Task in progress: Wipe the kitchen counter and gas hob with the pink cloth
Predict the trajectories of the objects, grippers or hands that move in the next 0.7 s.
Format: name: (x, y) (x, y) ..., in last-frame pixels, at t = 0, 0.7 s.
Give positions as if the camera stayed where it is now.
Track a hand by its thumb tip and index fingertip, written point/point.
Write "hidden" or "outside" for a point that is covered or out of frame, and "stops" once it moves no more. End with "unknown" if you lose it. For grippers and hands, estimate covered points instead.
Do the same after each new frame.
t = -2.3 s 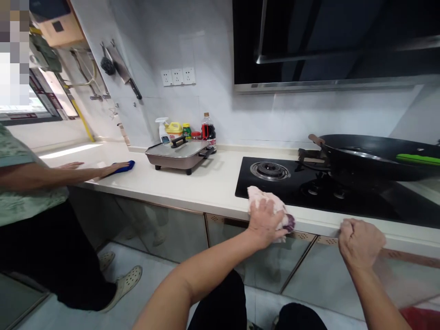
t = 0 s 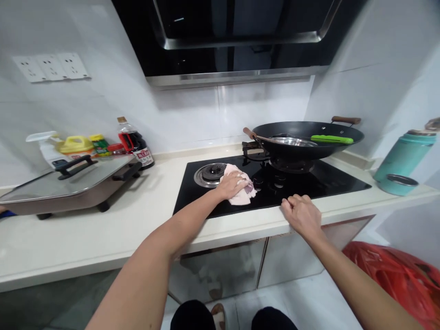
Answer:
pink cloth: (241, 186) (249, 171)
left hand: (246, 184)/(247, 182) (255, 168)/(252, 164)

